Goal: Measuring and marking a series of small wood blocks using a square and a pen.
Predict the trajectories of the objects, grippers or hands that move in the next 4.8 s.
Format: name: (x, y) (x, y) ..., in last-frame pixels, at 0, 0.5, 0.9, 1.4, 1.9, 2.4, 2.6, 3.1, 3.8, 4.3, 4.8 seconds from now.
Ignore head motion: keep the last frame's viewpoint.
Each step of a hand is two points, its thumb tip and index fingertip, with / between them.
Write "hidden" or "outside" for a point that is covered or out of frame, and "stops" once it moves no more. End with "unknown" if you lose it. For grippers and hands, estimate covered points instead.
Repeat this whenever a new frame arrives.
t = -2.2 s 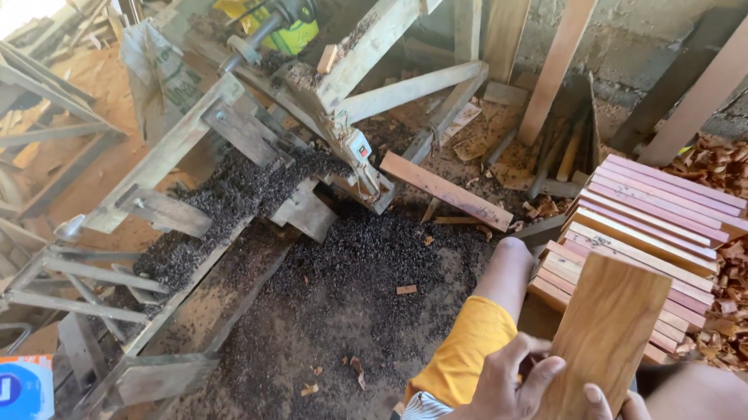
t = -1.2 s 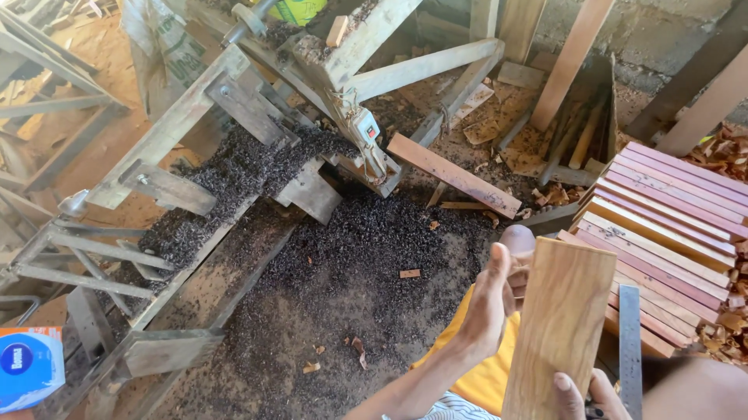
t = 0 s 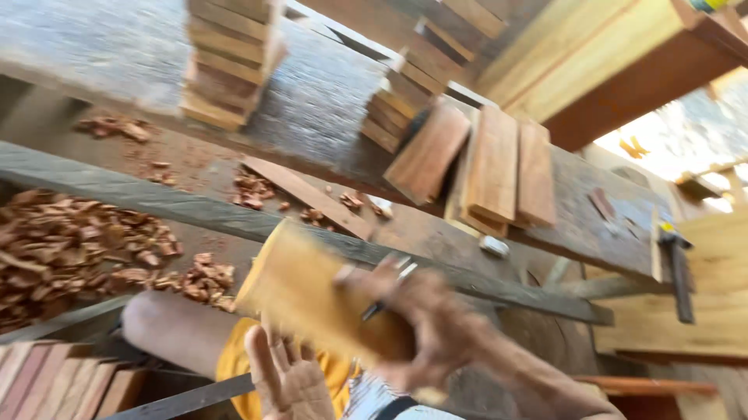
golden-brown wood block: (327, 299) (432, 154) hidden hidden hidden hidden hidden hidden hidden hidden hidden
steel try square with black handle: (199, 398) (199, 398) (199, 398) (199, 398) outside (308, 342) (292, 345) (267, 345) (222, 362) outside (166, 359)
ballpoint pen with black cap: (387, 293) (468, 145) (309, 288) (334, 304) (359, 320) (385, 336) (370, 335) (359, 335) (290, 350) (246, 411) (262, 359)
row of pink and tan wood blocks: (58, 383) (58, 383) (58, 383) (58, 383) (58, 383) outside outside (27, 419) stops
left hand: (258, 397)/(246, 326) outside outside outside outside outside outside outside outside outside outside
right hand: (374, 387)/(344, 291) (436, 163)/(450, 144) (312, 295)/(301, 296) outside/(276, 391) outside (374, 356)/(369, 346) (359, 361)/(350, 346) (347, 343)/(345, 343) (276, 341)/(284, 351) (222, 399)/(225, 412) (253, 359)/(254, 362)

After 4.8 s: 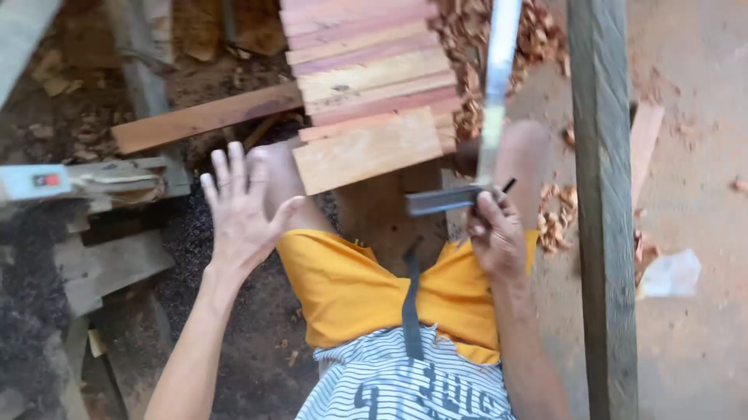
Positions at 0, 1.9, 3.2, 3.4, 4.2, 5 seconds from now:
light tan wood block: (368, 150) (374, 149) (373, 148) (371, 148) (368, 146) (381, 139)
steel try square with black handle: (493, 123) (418, 148) (418, 147) (409, 134) (406, 121) (392, 115)
ballpoint pen with black cap: (496, 203) (444, 181) (447, 181) (508, 177) (474, 189) (463, 182)
left hand: (300, 200)/(258, 152) (405, 191)/(417, 162) (400, 189)/(413, 164) (398, 189)/(412, 163) (396, 188)/(410, 160) (379, 162)/(378, 133)
right hand: (492, 195)/(490, 197) (431, 171)/(424, 175) (435, 170)/(428, 171) (516, 149)/(489, 146) (460, 165)/(453, 182) (444, 181)/(448, 180)

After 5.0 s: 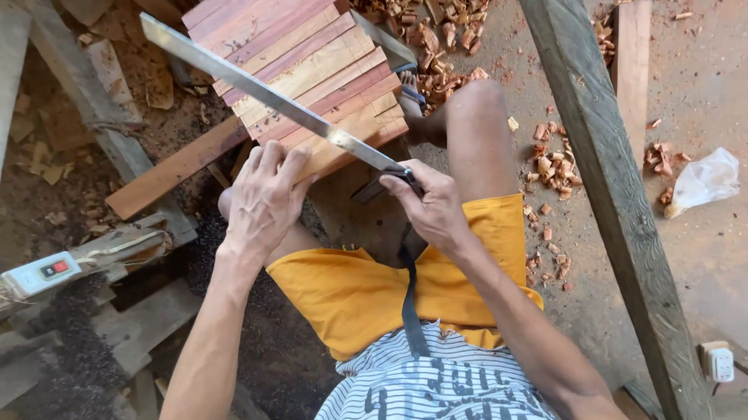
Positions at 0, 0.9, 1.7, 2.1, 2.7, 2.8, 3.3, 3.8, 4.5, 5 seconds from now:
light tan wood block: (318, 156) (319, 178) (319, 176) (320, 177) (313, 180) (314, 179) (312, 180) (314, 157) (316, 173) (320, 185)
steel try square with black handle: (321, 128) (319, 106) (319, 107) (319, 109) (313, 108) (314, 108) (311, 107) (424, 91) (344, 112) (358, 131)
ballpoint pen with black cap: (403, 177) (377, 184) (377, 183) (377, 184) (429, 157) (400, 150) (405, 177) (464, 172) (408, 193) (415, 215)
left hand: (316, 181)/(304, 155) (337, 194)/(336, 157) (336, 193)/(337, 157) (338, 194)/(338, 158) (335, 194)/(335, 160) (336, 194)/(336, 160) (335, 195)/(334, 161) (284, 191)/(301, 161) (356, 205)/(364, 171) (354, 209)/(365, 182)
right hand: (383, 183)/(388, 179) (350, 170)/(348, 174) (351, 169)/(346, 172) (351, 167)/(346, 171) (425, 132)/(399, 136) (388, 137)/(380, 130) (376, 159)/(382, 168) (438, 156)/(428, 162) (384, 185)/(383, 195) (395, 212)/(392, 216)

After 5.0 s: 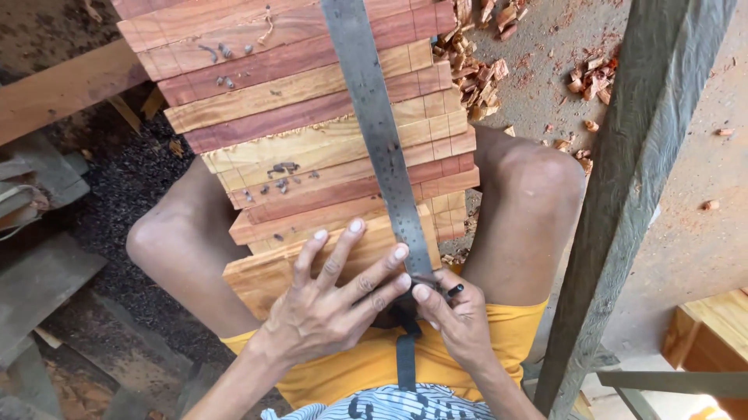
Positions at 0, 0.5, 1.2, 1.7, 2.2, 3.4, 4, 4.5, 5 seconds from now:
light tan wood block: (334, 264) (331, 257) (330, 256) (332, 264) (355, 257) (370, 319) (338, 279) (324, 269) (315, 257)
steel try square with black handle: (387, 157) (388, 152) (387, 155) (389, 168) (477, 179) (416, 366) (397, 249) (390, 269) (383, 256)
ballpoint pen with black cap: (444, 297) (445, 298) (540, 309) (486, 306) (502, 283) (469, 405) (480, 302) (462, 300) (438, 278)
left hand: (377, 297)/(402, 271) (380, 297)/(405, 269) (376, 295)/(402, 270) (381, 296)/(404, 272) (366, 282)/(385, 225) (315, 378)/(318, 344) (317, 263)/(302, 242) (326, 252)/(310, 233) (328, 249)/(309, 223)
right hand: (420, 288)/(411, 284) (422, 290)/(411, 283) (575, 322)/(510, 260) (475, 286)/(460, 275) (475, 268)/(463, 274) (420, 401)/(438, 373) (448, 293)/(454, 271) (459, 288)/(458, 255) (419, 262)/(420, 246)

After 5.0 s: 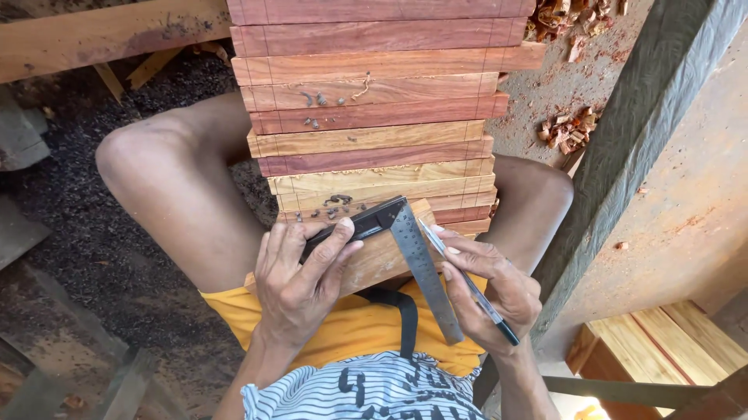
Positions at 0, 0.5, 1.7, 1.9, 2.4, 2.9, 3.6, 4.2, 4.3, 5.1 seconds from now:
light tan wood block: (347, 253) (346, 257) (364, 262) (379, 282) (402, 325) (393, 311) (392, 306) (400, 313) (394, 316) (370, 299)
steel try square with black handle: (418, 257) (420, 261) (717, 346) (688, 331) (460, 237) (455, 223) (453, 221) (473, 247) (469, 244) (518, 331)
ballpoint pen with black cap: (467, 281) (469, 283) outside outside (463, 318) (463, 314) (464, 316) (543, 388) (531, 395) (543, 359)
left hand: (358, 246)/(350, 218) (358, 251)/(352, 225) (395, 291)/(416, 252) (389, 307)/(403, 277) (441, 358)/(459, 316) (423, 336)/(452, 324) (421, 334)/(450, 322) (431, 340)/(461, 325) (431, 337)/(459, 323) (461, 407)/(444, 319)
right hand: (446, 265)/(453, 249) (444, 264)/(449, 249) (603, 392)/(609, 363) (633, 392)/(627, 377) (445, 311)/(434, 306) (443, 306)/(431, 293) (447, 307)/(431, 295) (540, 388)/(541, 368) (535, 386)/(525, 370) (551, 356)/(530, 339)

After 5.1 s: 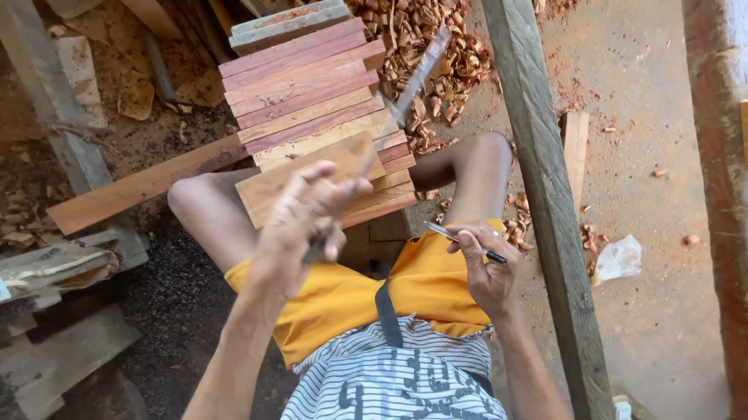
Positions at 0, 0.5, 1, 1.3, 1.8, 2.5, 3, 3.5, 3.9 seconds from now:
steel try square with black handle: (368, 157) (282, 212) (271, 222) (275, 221) (278, 220) (275, 218) stops
ballpoint pen with black cap: (466, 243) (478, 240) (411, 211) (416, 208) (415, 208) (460, 211) (464, 218) (412, 216) (412, 212)
left hand: (326, 197)/(331, 174) (274, 238)/(264, 204) (257, 242)/(256, 218) (258, 243)/(258, 218) (260, 241)/(262, 217) (258, 239)/(261, 216) (258, 240)/(260, 216) stops
right hand: (465, 233)/(452, 231) (472, 227)/(457, 226) (391, 207)/(383, 187) (394, 206)/(384, 186) (393, 207)/(384, 187) (435, 196)/(415, 178) (446, 197)/(444, 183) (399, 202)/(392, 190) (397, 199)/(390, 187)

